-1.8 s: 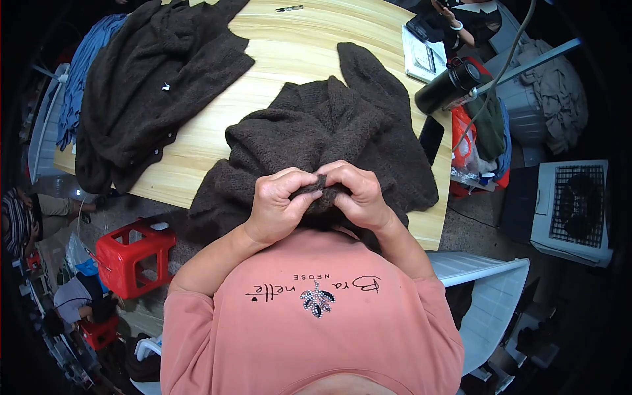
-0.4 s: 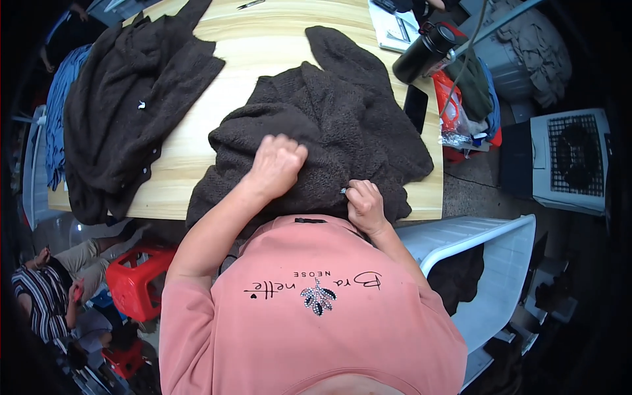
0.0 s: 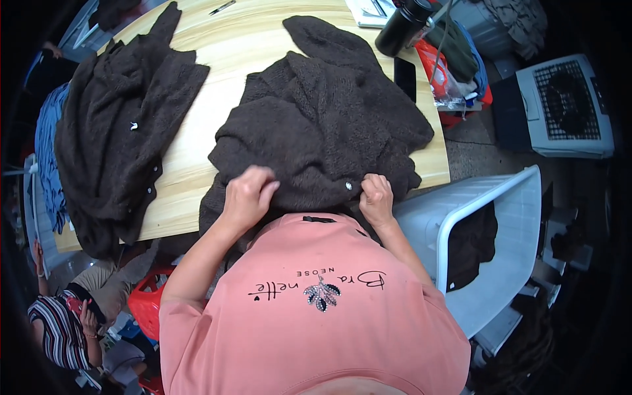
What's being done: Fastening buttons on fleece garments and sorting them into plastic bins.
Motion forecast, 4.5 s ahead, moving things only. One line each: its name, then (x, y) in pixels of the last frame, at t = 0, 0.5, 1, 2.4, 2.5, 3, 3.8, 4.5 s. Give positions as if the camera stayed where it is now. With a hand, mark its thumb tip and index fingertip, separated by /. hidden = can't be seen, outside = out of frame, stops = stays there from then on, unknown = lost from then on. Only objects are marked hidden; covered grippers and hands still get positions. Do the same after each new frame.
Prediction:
dark brown fleece cardigan: (301, 146) (311, 170) (314, 164) (514, 164) (490, 229) (547, 302) (487, 262) (497, 222)
dark brown fleece cardigan: (375, 99) (375, 99) (375, 99) (375, 99) (375, 99) (375, 99) (375, 99) (354, 134)
left hand: (279, 187)/(274, 176) (299, 202)/(298, 194) (244, 227)/(241, 226) (406, 291)/(411, 276) (311, 375)/(326, 357) (511, 299)/(507, 288) (436, 235)/(435, 233) (285, 197)/(292, 179)
right hand: (368, 191)/(365, 188) (346, 189)/(362, 173) (385, 156)/(380, 143) (334, 209)/(334, 196) (412, 201)/(412, 195) (514, 271)/(505, 272) (436, 262)/(437, 257) (402, 185)/(410, 169)

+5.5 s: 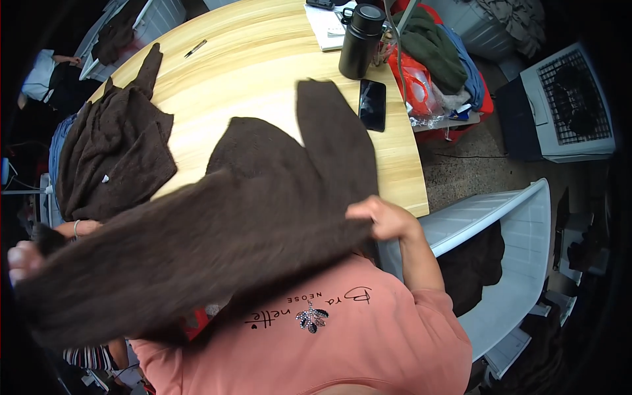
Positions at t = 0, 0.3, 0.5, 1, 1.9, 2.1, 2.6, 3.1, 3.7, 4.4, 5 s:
dark brown fleece cardigan: (247, 227) (272, 180) (297, 197) (304, 194) (266, 194) (262, 193) (251, 197) (263, 191) (256, 193) (260, 195) (292, 183)
left hand: (77, 157)/(69, 150) (98, 143)/(87, 132) (239, 188)/(229, 182) (260, 196)/(256, 178) (295, 206)/(294, 208) (291, 199)/(291, 199) (298, 198)/(296, 205) (291, 202)/(294, 203) (291, 203)/(294, 197) (286, 203)/(289, 199) (271, 197)/(273, 191)
right hand: (373, 232)/(354, 223) (414, 178)/(411, 164) (378, 176)/(393, 161) (346, 175)/(357, 171) (295, 203)/(296, 201) (302, 197)/(299, 191) (299, 213)/(293, 212) (304, 210)/(300, 209) (299, 204)/(300, 200) (303, 203)/(302, 201) (292, 192)/(287, 188)

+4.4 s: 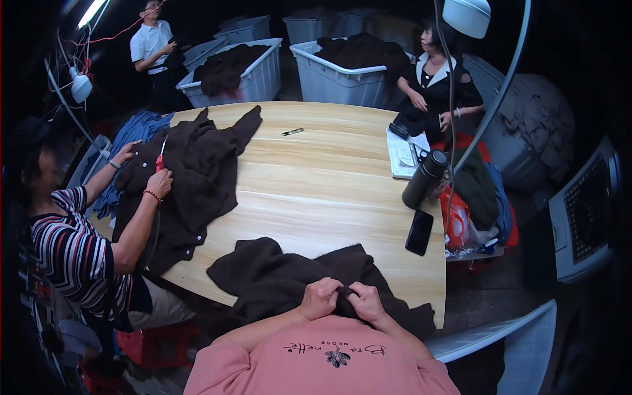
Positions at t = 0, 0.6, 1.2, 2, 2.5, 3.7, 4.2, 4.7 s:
dark brown fleece cardigan: (311, 276) (347, 276) (348, 272) (347, 273) (346, 278) (340, 281) (349, 274) (349, 268)
left hand: (335, 289)/(340, 287) (327, 280)/(330, 276) (339, 289)/(341, 285) (334, 296)/(337, 295) (333, 281)/(335, 279) (312, 258)/(320, 256) (351, 282)/(353, 284) (349, 284)/(352, 278)
right hand: (347, 293)/(346, 292) (344, 281)/(342, 277) (345, 292)/(343, 286) (341, 295)/(342, 293) (348, 289)/(356, 280) (363, 307)/(365, 300) (361, 297)/(360, 293) (358, 293)/(357, 287)

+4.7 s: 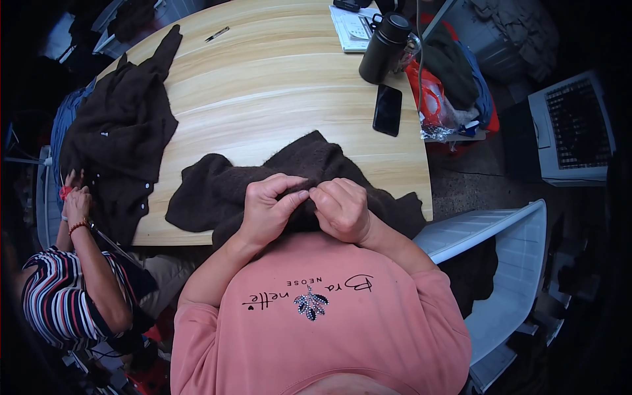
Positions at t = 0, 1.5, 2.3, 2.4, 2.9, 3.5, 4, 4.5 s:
dark brown fleece cardigan: (301, 173) (299, 178) (299, 177) (299, 176) (301, 177) (300, 178) (291, 176) (289, 180)
left hand: (305, 194)/(307, 185) (295, 198)/(299, 193) (295, 203)/(296, 200) (296, 203)/(298, 200) (303, 199)/(305, 204) (297, 200)/(302, 191) (297, 192)/(299, 185) (292, 196)/(297, 191)
right hand: (320, 202)/(316, 196) (315, 198)/(310, 193) (317, 208)/(309, 202) (317, 209)/(309, 203) (316, 215)/(311, 208) (314, 206)/(307, 200) (317, 197)/(300, 183) (314, 201)/(308, 195)

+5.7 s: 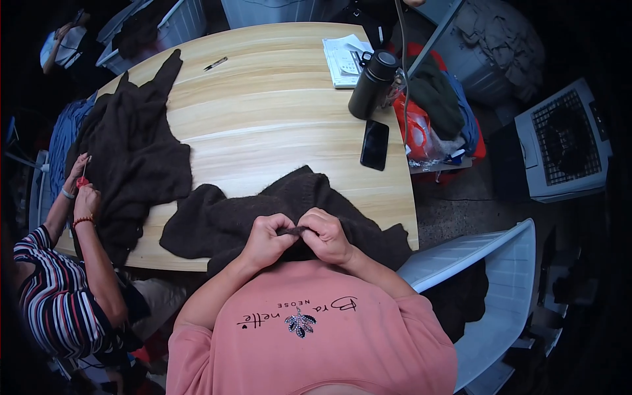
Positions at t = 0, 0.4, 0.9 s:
left hand: (294, 233)/(292, 232) (287, 216)/(289, 215) (274, 214)/(282, 203)
right hand: (304, 233)/(302, 230) (309, 230)/(315, 215) (346, 226)/(340, 213)

